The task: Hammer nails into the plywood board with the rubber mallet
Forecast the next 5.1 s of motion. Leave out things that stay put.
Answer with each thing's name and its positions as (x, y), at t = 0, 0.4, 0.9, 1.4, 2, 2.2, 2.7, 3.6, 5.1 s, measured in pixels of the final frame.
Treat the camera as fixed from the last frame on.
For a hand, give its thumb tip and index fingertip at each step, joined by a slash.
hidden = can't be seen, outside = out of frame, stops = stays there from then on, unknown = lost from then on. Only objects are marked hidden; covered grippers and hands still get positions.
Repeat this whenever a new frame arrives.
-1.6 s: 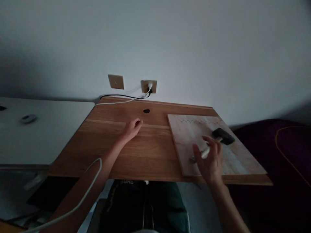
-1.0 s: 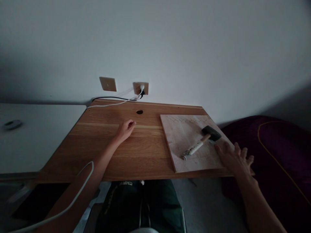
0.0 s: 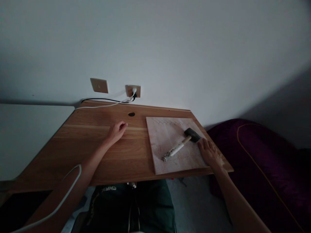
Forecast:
plywood board: (177, 142) (166, 143) (150, 145) (141, 141) stops
black rubber mallet with white handle: (184, 142) (174, 143) (153, 145) (140, 141) stops
left hand: (127, 124)/(125, 129) (127, 123)/(125, 125) (124, 121)/(123, 119) (125, 119)/(125, 118) (122, 121)/(123, 118) (121, 121)/(123, 119) (124, 119)/(126, 117) (119, 118)/(119, 117) (121, 121)/(122, 121)
right hand: (200, 143)/(203, 139) (191, 144)/(195, 140) (172, 147)/(180, 139) (162, 146)/(172, 137) (160, 117)/(160, 116) (160, 119)/(160, 117) (157, 120)/(158, 120) (157, 120)/(158, 120) (157, 121)/(158, 122)

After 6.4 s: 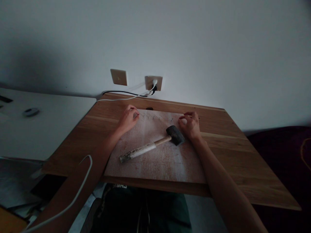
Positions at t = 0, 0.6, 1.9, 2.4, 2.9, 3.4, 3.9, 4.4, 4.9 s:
left hand: (138, 115)/(139, 116) (138, 115)/(138, 115) (138, 115)/(139, 116) (138, 114)/(138, 116) (141, 114)/(140, 116) (147, 122)/(147, 123) (146, 120)/(147, 121) (148, 122)/(148, 123) (142, 118)/(146, 115)
right hand: (180, 119)/(179, 119) (180, 118)/(179, 118) (180, 119)/(179, 118) (179, 119)/(179, 119) (179, 118)/(178, 119) (167, 115)/(166, 116) (157, 121)/(154, 122) (156, 124)/(153, 125) (176, 113)/(177, 113)

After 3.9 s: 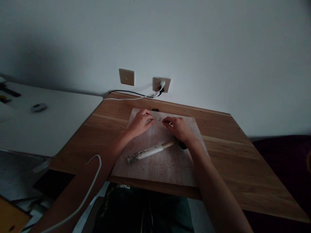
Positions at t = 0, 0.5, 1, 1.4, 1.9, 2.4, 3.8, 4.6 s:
left hand: (153, 120)/(154, 122) (155, 123)/(155, 124) (149, 118)/(153, 116) (148, 118)/(154, 117) (147, 118)/(154, 118) (148, 118)/(154, 118) (150, 117)/(156, 114) (150, 117)/(154, 115)
right hand: (164, 122)/(161, 124) (163, 126)/(160, 126) (184, 115)/(184, 115) (177, 119)/(180, 122) (178, 120)/(179, 121) (178, 120)/(178, 122) (179, 121)/(176, 121) (180, 121)/(177, 119)

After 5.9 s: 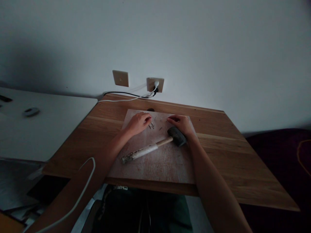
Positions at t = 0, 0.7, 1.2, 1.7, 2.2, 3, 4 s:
left hand: (150, 119)/(152, 120) (150, 118)/(154, 119) (152, 117)/(153, 118) (154, 116)/(151, 118) (159, 123)/(152, 127) (153, 119)/(158, 119) (153, 119)/(158, 120)

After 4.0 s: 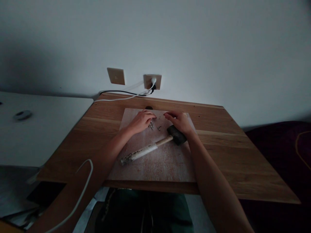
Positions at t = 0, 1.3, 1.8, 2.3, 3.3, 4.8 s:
left hand: (151, 118)/(157, 119) (153, 117)/(156, 117) (154, 116)/(156, 117) (155, 117)/(154, 117) (153, 117)/(154, 117) (157, 119)/(160, 117)
right hand: (165, 115)/(163, 116) (170, 106)/(160, 113) stops

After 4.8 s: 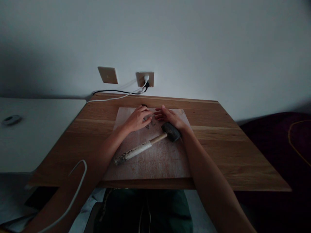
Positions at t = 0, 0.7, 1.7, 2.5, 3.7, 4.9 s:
left hand: (151, 117)/(155, 115) (154, 120)/(156, 118) (154, 114)/(151, 115) (154, 114)/(150, 119) (156, 114)/(155, 115) (150, 122)/(149, 122)
right hand: (162, 104)/(154, 111) (162, 104)/(155, 111) (162, 104)/(157, 112) (163, 103)/(159, 113) (166, 102)/(161, 109) (165, 102)/(160, 110)

